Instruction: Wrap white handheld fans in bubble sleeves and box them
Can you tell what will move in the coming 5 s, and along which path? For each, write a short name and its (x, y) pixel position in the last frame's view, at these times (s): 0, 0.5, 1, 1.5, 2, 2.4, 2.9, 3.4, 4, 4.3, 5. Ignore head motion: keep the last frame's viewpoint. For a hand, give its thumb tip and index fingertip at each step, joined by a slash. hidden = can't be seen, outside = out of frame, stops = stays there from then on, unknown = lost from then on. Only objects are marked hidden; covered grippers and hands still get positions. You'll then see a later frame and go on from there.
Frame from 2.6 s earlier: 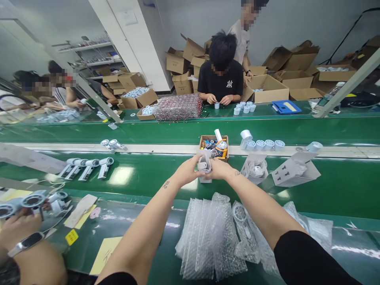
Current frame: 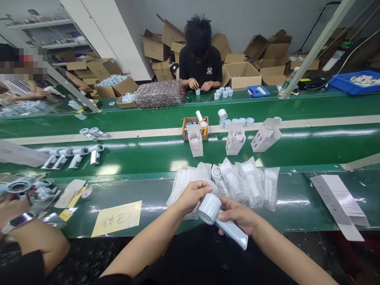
white handheld fan: (220, 219) (220, 208) (224, 214) (229, 221) (257, 195) (264, 181) (250, 178) (259, 177) (273, 176) (262, 173) (302, 177)
bubble sleeve: hidden (216, 175) (209, 180) (229, 221) (257, 196) (264, 182) (250, 180) (260, 178) (273, 175) (263, 173) (302, 177)
white product box: (337, 204) (337, 204) (337, 204) (337, 204) (337, 204) (337, 204) (337, 204) (337, 204) (337, 204) (332, 193) (305, 194)
left hand: (211, 188)/(207, 191) (210, 210)/(209, 210) (213, 216)/(214, 211) (208, 216)/(215, 220) (206, 199)/(210, 199) (198, 206)/(200, 207) (194, 227)/(196, 207) (187, 216)/(192, 204) (280, 192)/(269, 174) (262, 172)/(258, 173) (294, 175)/(293, 176)
right hand: (218, 216)/(209, 199) (215, 208)/(217, 198) unknown

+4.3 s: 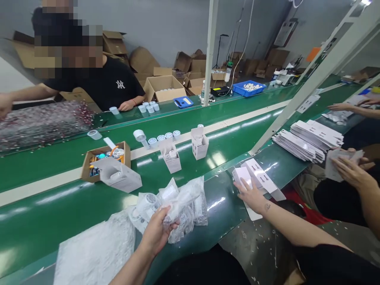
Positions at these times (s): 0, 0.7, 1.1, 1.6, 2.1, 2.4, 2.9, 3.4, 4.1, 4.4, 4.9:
white handheld fan: (181, 203) (205, 199) (221, 195) (206, 216) (146, 262) (65, 248) (87, 190) hidden hidden hidden hidden
bubble sleeve: (182, 201) (205, 199) (221, 195) (206, 216) (146, 261) (64, 248) (86, 191) hidden hidden hidden hidden
white product box: (246, 188) (228, 200) (216, 207) (214, 205) (147, 233) (96, 219) (110, 181) (124, 174) stops
stack of bubble sleeves: (95, 252) (95, 252) (95, 252) (95, 252) (95, 252) (95, 252) (95, 252) (95, 252) (98, 276) (84, 284) outside
left hand: (174, 206)/(176, 205) (189, 208)/(193, 205) (211, 190)/(208, 189) (198, 218)/(196, 215) outside/(137, 275) outside outside outside outside outside/(99, 263) unknown

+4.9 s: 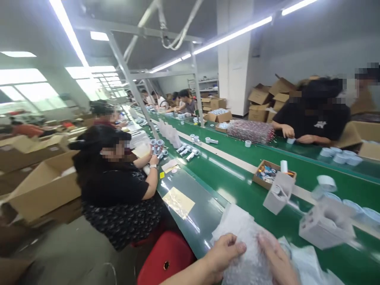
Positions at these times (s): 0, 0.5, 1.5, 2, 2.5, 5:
stack of bubble sleeves: (245, 245) (243, 240) (239, 235) (241, 236) (241, 236) hidden
right hand: (258, 235)/(256, 232) (266, 239)/(272, 234) (235, 269)/(241, 242) outside outside unknown

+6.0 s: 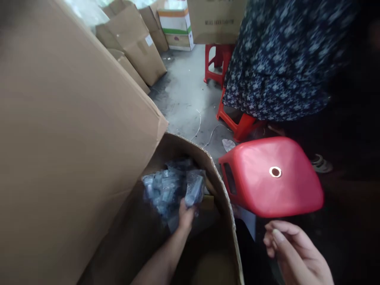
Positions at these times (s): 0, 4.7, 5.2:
large worn cardboard carton: (172, 218) outside outside
left hand: (198, 201)/(193, 195) outside outside

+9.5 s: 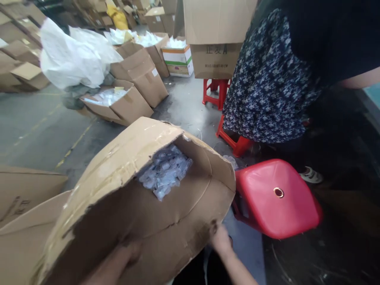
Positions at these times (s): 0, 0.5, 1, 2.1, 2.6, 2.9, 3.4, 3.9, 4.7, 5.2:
large worn cardboard carton: (145, 206) (156, 181) stops
bubble-wrapped white fan: hidden hidden hidden (214, 201) (219, 199) (229, 211) hidden hidden hidden hidden
bubble-wrapped white fan: hidden (185, 171) (185, 171) hidden (184, 174) (196, 183) (287, 251) hidden hidden hidden
right hand: (211, 220)/(214, 217) (230, 207)/(231, 204) unknown

